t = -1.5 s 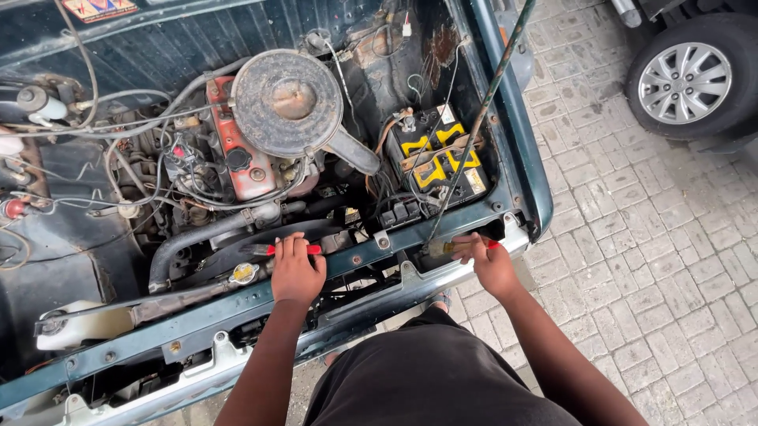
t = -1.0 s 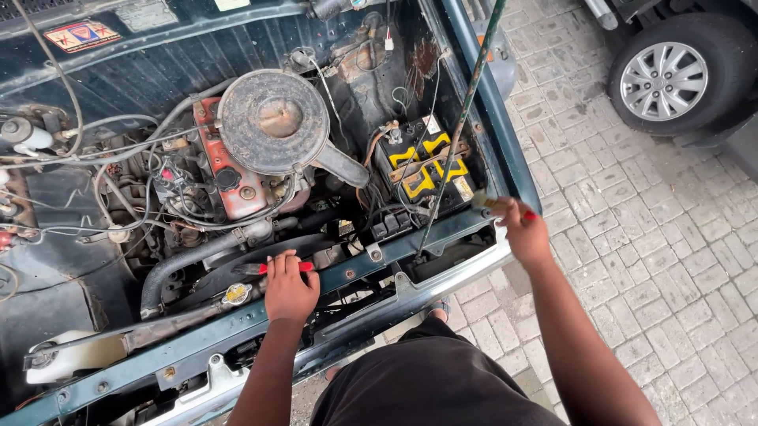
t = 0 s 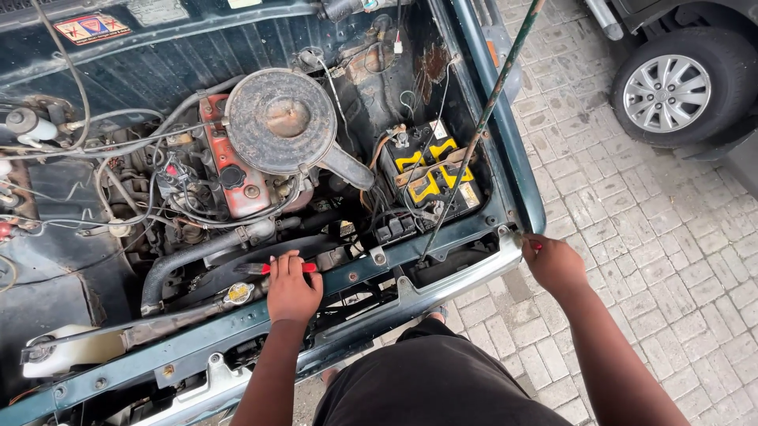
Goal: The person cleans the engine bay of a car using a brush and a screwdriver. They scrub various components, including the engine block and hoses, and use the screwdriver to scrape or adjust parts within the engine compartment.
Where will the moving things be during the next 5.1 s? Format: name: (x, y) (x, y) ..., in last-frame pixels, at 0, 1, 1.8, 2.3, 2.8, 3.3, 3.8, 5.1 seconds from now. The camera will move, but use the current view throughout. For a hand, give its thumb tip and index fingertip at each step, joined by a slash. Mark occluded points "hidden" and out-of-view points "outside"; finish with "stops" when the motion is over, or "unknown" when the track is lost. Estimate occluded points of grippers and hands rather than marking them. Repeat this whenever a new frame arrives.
flat red-handled brush with dark bristles: (275, 269) (275, 269) (277, 269) (247, 326) (160, 361) (142, 365) (110, 377) (152, 380)
round wooden brush with red tip: (525, 240) (499, 132) (486, 267) (360, 302) (307, 295) (250, 320) (279, 291) (226, 375)
left hand: (312, 273)/(303, 265) (314, 275)/(303, 267) (313, 276)/(302, 267) (250, 324)/(262, 323) (130, 369)/(129, 341) (118, 379)/(134, 351) (94, 390)/(104, 367) (151, 402)/(164, 377)
right hand: (524, 242)/(525, 243) (498, 133)/(509, 136) (486, 254)/(478, 277) (360, 308)/(350, 291) (307, 302)/(303, 288) (248, 326)/(244, 312) (275, 296)/(284, 298) (228, 380)/(220, 372)

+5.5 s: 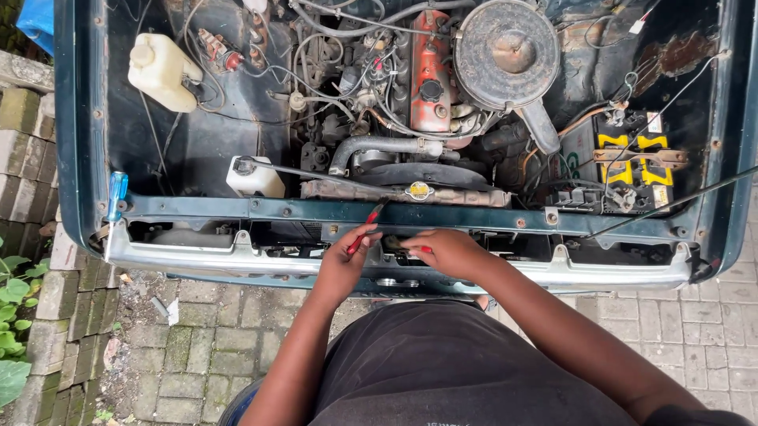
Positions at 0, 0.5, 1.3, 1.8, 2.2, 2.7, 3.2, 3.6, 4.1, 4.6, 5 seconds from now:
flat red-handled brush with dark bristles: (367, 225) (369, 242) (404, 244) (409, 241) (338, 233) (288, 243) (300, 251) (338, 266) (398, 236) (416, 292) (403, 286)
round wooden brush with red tip: (409, 245) (420, 232) (487, 227) (499, 245) (475, 249) (382, 246) (367, 247) (414, 269) (488, 263) (480, 269) (465, 273)
left hand: (364, 238)/(376, 225) (366, 241)/(378, 234) (402, 244)/(413, 241) (412, 242)/(420, 238) (332, 232)/(343, 232) (289, 242)/(300, 238) (294, 255)/(308, 249) (326, 255)/(342, 260) (357, 265)/(382, 240) (408, 303)/(423, 276) (412, 290)/(410, 282)
right hand: (412, 252)/(404, 248) (424, 232)/(417, 234) (495, 223)/(480, 222) (503, 251)/(493, 242) (482, 255)/(468, 244) (386, 255)/(375, 243) (368, 255)/(360, 244) (423, 265)/(411, 266) (478, 252)/(457, 248) (449, 270)/(460, 284) (430, 280)/(427, 263)

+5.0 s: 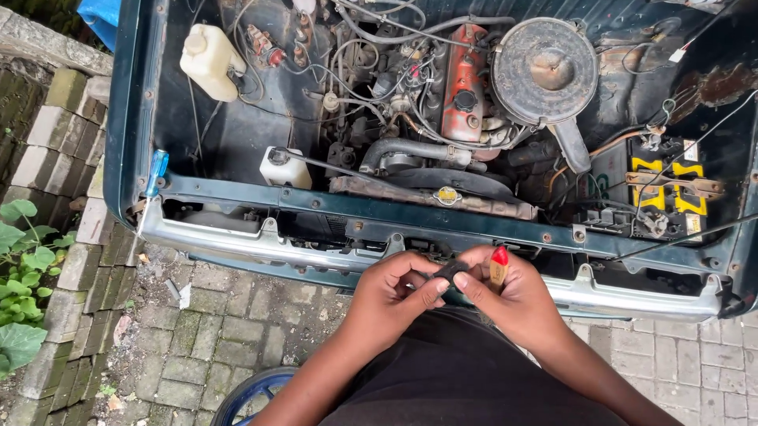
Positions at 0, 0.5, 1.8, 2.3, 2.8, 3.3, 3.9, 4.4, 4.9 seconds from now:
flat red-handled brush with dark bristles: (434, 282) (420, 279) (414, 303) (395, 302) (396, 303) (402, 300) (404, 297) (416, 288) (383, 255)
round wooden brush with red tip: (496, 276) (486, 274) (486, 288) (474, 298) (478, 297) (480, 293) (477, 295) (484, 279) (532, 228)
left hand: (445, 286)/(443, 278) (430, 279)/(431, 277) (438, 307)/(447, 294) (422, 302)/(425, 295) (423, 303)/(424, 299) (426, 297)/(424, 296) (429, 297)/(422, 295) (427, 296)/(436, 282) (377, 262)/(392, 255)
right hand: (461, 279)/(458, 263) (446, 278)/(445, 283) (438, 299)/(433, 290) (430, 314)/(419, 285) (432, 303)/(422, 289) (433, 306)/(433, 290) (433, 300)/(432, 292) (450, 262)/(436, 277) (549, 207)/(514, 219)

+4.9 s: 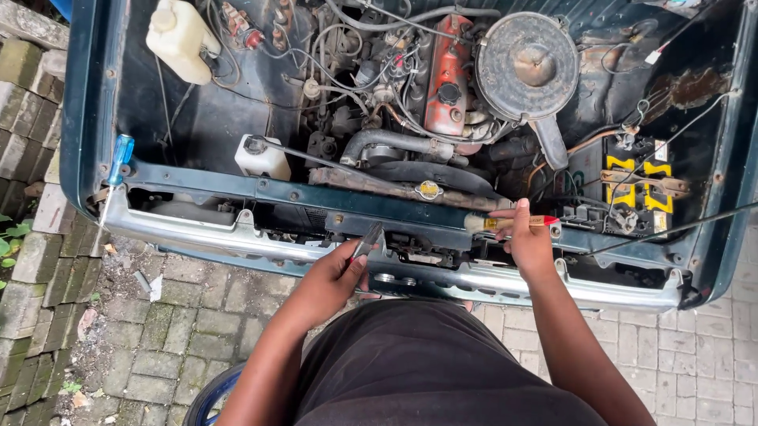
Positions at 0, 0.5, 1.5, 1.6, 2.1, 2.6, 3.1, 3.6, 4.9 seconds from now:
flat red-handled brush with dark bristles: (362, 250) (384, 253) (380, 283) (392, 288) (430, 314) (429, 331) (413, 305) (274, 277) (233, 211)
round wooden brush with red tip: (510, 222) (502, 202) (497, 240) (498, 251) (520, 253) (505, 220) (509, 215) (469, 217) (394, 188)
left hand: (356, 257)/(371, 250) (383, 259)/(394, 262) (383, 298)/(383, 278) (391, 308)/(389, 288) (429, 332)/(434, 319) (431, 345)/(428, 325) (402, 322)/(410, 298) (259, 298)/(278, 281) (221, 228)/(235, 231)
right hand: (528, 203)/(493, 214) (507, 199)/(494, 197) (505, 235)/(486, 231) (503, 253)/(484, 246) (535, 247)/(508, 246) (518, 218)/(496, 213) (524, 220)/(510, 209) (490, 220)/(469, 206) (412, 193)/(397, 183)

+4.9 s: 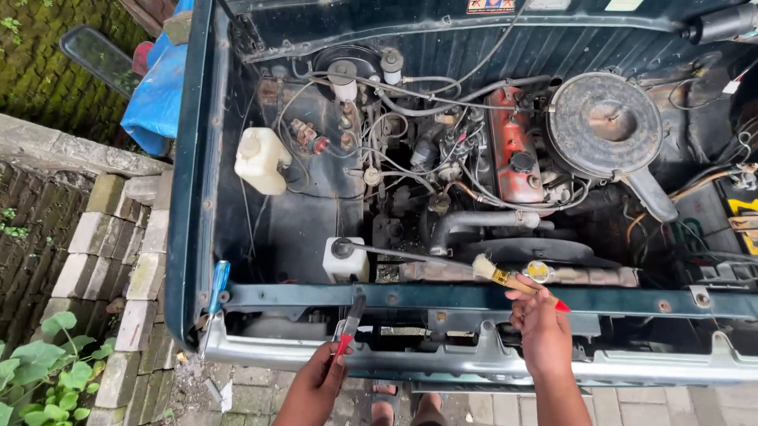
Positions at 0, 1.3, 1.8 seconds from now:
flat red-handled brush with dark bristles: (348, 333) (361, 119) (362, 117)
round wooden brush with red tip: (519, 284) (425, 144) (403, 141)
left hand: (341, 355)/(352, 355) (360, 134)/(360, 139) (360, 137)/(359, 141)
right hand: (546, 289)/(519, 277) (448, 143)/(431, 140) (417, 150)/(411, 139)

